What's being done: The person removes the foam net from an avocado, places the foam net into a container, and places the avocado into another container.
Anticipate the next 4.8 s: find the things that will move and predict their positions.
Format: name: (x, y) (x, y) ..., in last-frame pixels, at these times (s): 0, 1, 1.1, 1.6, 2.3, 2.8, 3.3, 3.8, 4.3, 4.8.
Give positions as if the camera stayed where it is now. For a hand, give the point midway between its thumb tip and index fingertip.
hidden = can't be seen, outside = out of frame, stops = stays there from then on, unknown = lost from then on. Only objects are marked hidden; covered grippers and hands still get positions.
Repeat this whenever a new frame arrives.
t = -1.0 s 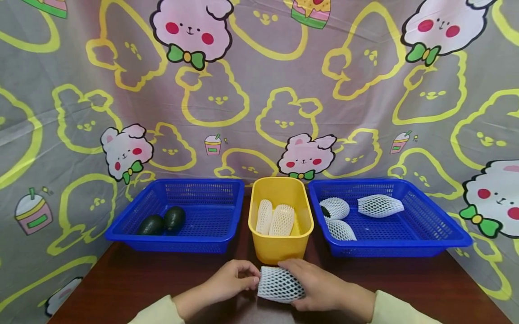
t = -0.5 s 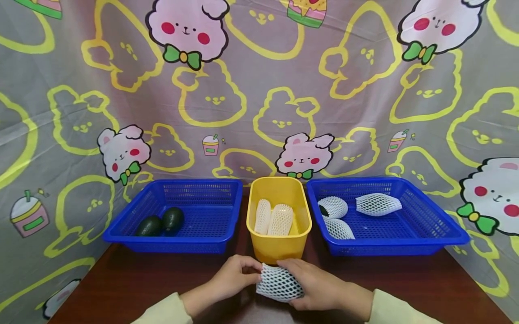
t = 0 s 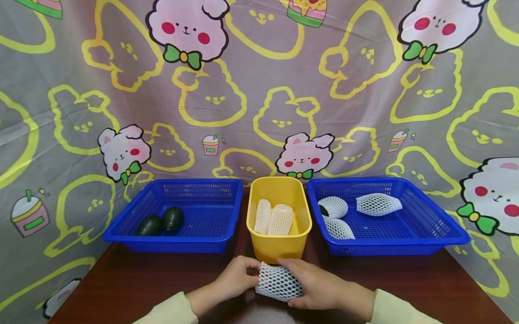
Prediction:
dark green avocado: (285, 283) (288, 282) (288, 282) (288, 282) (287, 282) (279, 281) (270, 280) stops
right hand: (283, 282) (294, 283) (293, 284) (294, 285) (294, 286) (295, 283) (299, 281) (289, 283) (286, 286) (289, 288)

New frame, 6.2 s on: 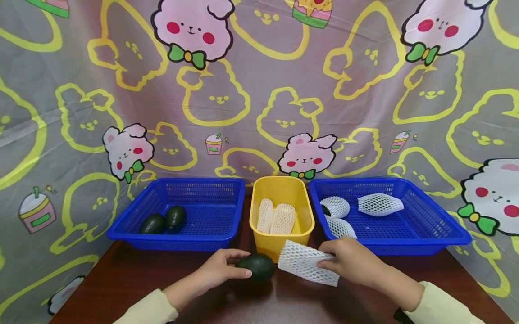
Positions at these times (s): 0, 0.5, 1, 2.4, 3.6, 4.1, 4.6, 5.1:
dark green avocado: (255, 267) (253, 265) (251, 265) (248, 266) (245, 264) (237, 256) (221, 241) (202, 214)
white foam net: (307, 264) (309, 239) (301, 202) (291, 191) hidden (295, 212) stops
left hand: (250, 265) (248, 264) (247, 264) (244, 265) (241, 263) (232, 254) (215, 240) (195, 214)
right hand: (318, 267) (318, 241) (310, 206) (292, 201) (289, 206) (280, 206) (258, 208) (233, 224)

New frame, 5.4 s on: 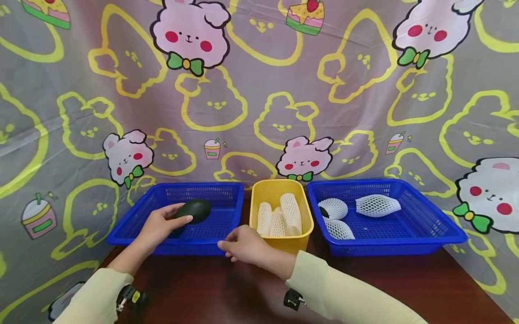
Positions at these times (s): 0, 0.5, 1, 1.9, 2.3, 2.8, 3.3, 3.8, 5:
dark green avocado: (193, 212) (181, 221) (182, 228) (181, 233) (179, 234) (176, 233) stops
left hand: (188, 211) (180, 220) (182, 228) (175, 234) (172, 239) (170, 238) (167, 232) (171, 216) (252, 212)
right hand: (220, 247) (221, 248) (221, 241) (221, 241) (221, 241) (221, 241) (222, 247) (224, 246) (301, 210)

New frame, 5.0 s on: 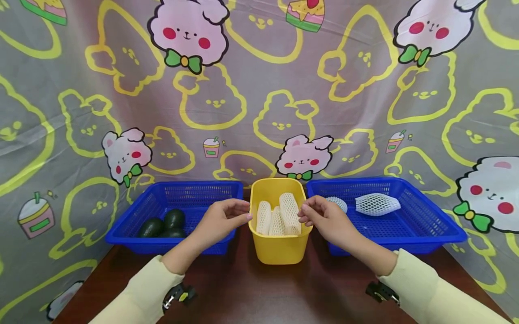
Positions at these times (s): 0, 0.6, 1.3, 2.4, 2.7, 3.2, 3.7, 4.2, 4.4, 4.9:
dark green avocado: (340, 231) (340, 231) (340, 231) (340, 231) (339, 231) (338, 231) (338, 231) (343, 231) (347, 230) (356, 228)
white foam net: (338, 229) (338, 229) (338, 229) (338, 229) (336, 228) (333, 227) (333, 226) (338, 228) (341, 228) (349, 226)
left hand: (251, 211) (296, 216) (332, 256) (333, 243) stops
right hand: (301, 210) (332, 197) (343, 203) (340, 226) (337, 231) (336, 230) (334, 232) (338, 229) (341, 227) (349, 226)

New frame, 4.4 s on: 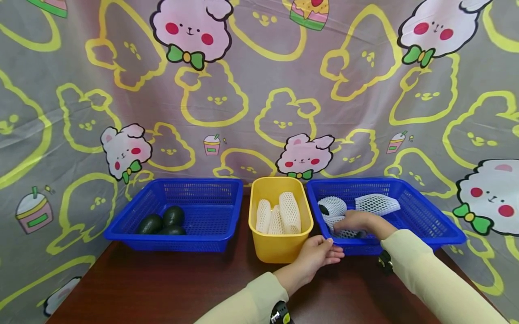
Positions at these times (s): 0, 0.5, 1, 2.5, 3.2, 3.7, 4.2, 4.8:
dark green avocado: (347, 230) (356, 228) (366, 222) (354, 221) (323, 246) (300, 269) (287, 281) (282, 287)
white foam net: (341, 228) (349, 226) (361, 220) (349, 220) (316, 244) (295, 267) (282, 279) (277, 285)
left hand: (335, 243) (334, 244) (334, 243) (324, 257) (285, 257) (267, 261) (257, 272) (255, 282)
right hand: (341, 227) (349, 226) (356, 215) (346, 218) (316, 245) (297, 270) (286, 283) (282, 287)

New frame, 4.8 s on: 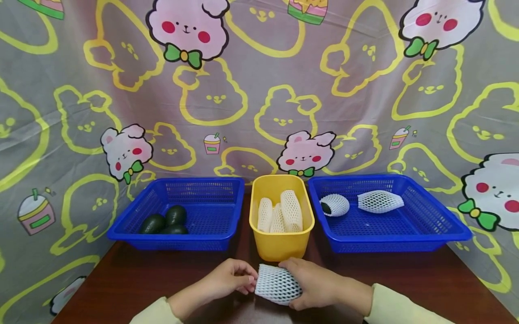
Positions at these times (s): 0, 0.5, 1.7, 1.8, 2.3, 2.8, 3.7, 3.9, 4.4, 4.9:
dark green avocado: (283, 286) (284, 286) (289, 287) (290, 287) (292, 287) (292, 287) (289, 287) (288, 286) (275, 280) (268, 279)
white foam net: (277, 284) (279, 284) (285, 286) (286, 286) (288, 286) (287, 284) (285, 285) (286, 285) (287, 282) (290, 281)
left hand: (256, 281) (259, 281) (270, 285) (270, 286) (270, 285) (274, 278) (273, 291) (273, 290) (272, 282) (266, 280)
right hand: (284, 287) (284, 287) (288, 285) (291, 285) (294, 290) (292, 292) (290, 291) (291, 293) (299, 288) (302, 282)

